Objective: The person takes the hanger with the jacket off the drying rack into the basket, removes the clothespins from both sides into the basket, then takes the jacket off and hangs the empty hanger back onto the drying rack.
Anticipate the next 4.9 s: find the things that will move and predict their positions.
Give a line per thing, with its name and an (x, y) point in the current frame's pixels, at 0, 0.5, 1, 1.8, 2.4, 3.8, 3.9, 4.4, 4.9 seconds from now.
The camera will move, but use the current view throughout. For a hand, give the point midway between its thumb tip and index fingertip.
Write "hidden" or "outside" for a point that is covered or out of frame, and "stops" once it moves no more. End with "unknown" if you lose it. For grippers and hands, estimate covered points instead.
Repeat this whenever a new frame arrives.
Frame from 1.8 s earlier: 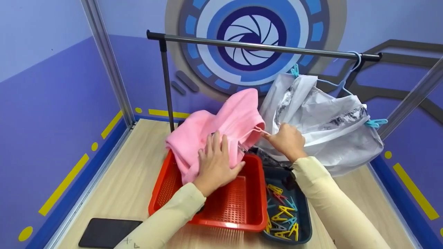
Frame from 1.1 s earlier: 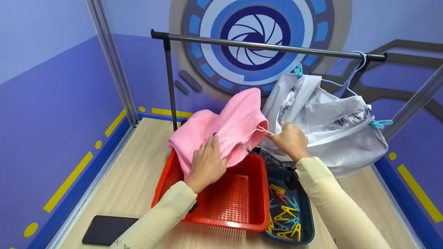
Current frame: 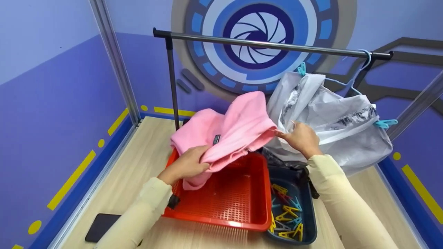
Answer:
pink jacket: (224, 135) (224, 138) (224, 140) (222, 139) (223, 143) (222, 147) (222, 147) (223, 148) (224, 150)
pink wire hanger: (270, 131) (243, 147) (240, 146) (240, 146) (240, 145) (225, 145) (225, 145) (220, 143) (211, 119)
left hand: (214, 161) (216, 158) (225, 162) (221, 163) (220, 166) (200, 175) (198, 175) (189, 174) (189, 154)
right hand: (285, 137) (286, 139) (283, 141) (276, 146) (272, 137) (268, 131) (269, 131) (274, 134) (274, 137)

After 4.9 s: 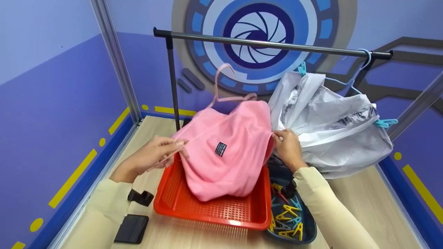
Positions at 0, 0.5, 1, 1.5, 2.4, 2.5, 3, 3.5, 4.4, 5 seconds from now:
pink jacket: (224, 149) (224, 150) (224, 150) (225, 151) (223, 151) (222, 151) (217, 144) (217, 144) (224, 135) (221, 132)
pink wire hanger: (210, 118) (199, 84) (201, 79) (203, 82) (199, 83) stops
left hand: (189, 153) (191, 125) (195, 115) (199, 115) (216, 154) (222, 154) (245, 139) (237, 155) (203, 150) (207, 146)
right hand: (274, 136) (270, 139) (272, 142) (275, 149) (267, 140) (264, 139) (254, 135) (263, 126) (284, 122) (264, 136)

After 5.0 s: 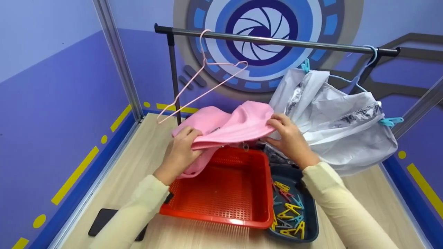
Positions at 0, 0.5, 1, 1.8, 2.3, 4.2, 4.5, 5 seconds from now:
pink jacket: (223, 130) (220, 132) (216, 135) (215, 136) (216, 134) (222, 112) (222, 111) (229, 95)
left hand: (208, 144) (216, 143) (223, 147) (243, 137) (247, 148) (238, 99) (223, 95) (190, 84)
right hand: (267, 134) (263, 133) (259, 140) (246, 141) (251, 138) unknown

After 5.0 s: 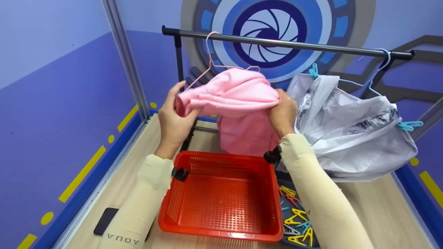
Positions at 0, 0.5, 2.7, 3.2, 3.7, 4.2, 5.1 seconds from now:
pink jacket: (239, 107) (240, 113) (231, 197) (232, 198) (230, 194) (232, 186) (233, 185)
left hand: (199, 100) (224, 123) (223, 200) (232, 203) (221, 224) (216, 208) (222, 209)
right hand: (274, 100) (257, 92) (257, 200) (254, 200) (259, 223) (256, 214) (255, 208)

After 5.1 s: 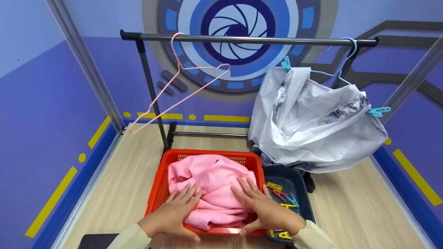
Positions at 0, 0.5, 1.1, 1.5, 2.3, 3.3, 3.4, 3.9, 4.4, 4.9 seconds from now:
pink jacket: (212, 190) (217, 194) (218, 203) stops
white patterned jacket: (315, 121) (315, 121) (315, 121) (315, 121) (315, 121) (303, 121) (299, 122) (288, 121) (281, 119) (277, 121)
light blue hanger: (336, 75) (336, 75) (336, 75) (336, 75) (336, 75) (330, 76) (328, 76) (316, 77) (304, 77) (296, 77)
turquoise clothespin: (379, 112) (379, 112) (379, 112) (379, 112) (379, 112) (350, 121) (346, 121) (324, 119) (302, 118) (290, 121)
turquoise clothespin: (286, 63) (286, 63) (286, 63) (286, 63) (286, 63) (297, 59) (297, 59) (294, 59) (290, 60) (289, 61)
left hand: (205, 214) (214, 188) (227, 164) (242, 157) (255, 156) (265, 155) (266, 155) (273, 151) (274, 140) (280, 132)
right hand: (238, 209) (285, 169) (327, 163) (355, 161) (384, 140) (334, 153) (328, 155) (306, 168) (281, 166) (269, 170)

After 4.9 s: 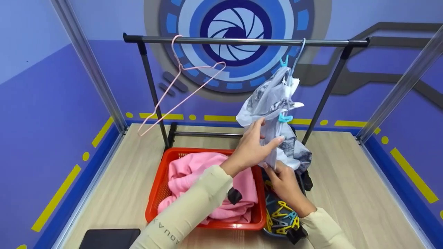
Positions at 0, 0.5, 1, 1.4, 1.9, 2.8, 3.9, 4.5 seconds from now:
turquoise clothespin: (285, 118) (278, 123) (273, 129) (272, 128) (272, 128) (276, 127) (282, 140) (281, 194)
left hand: (276, 129) (277, 124) (274, 126) (272, 127) (274, 128) (279, 136) (270, 124) (274, 120)
right hand: (266, 166) (258, 171) (254, 177) (256, 179) (280, 162) (277, 134) (301, 148) (291, 200)

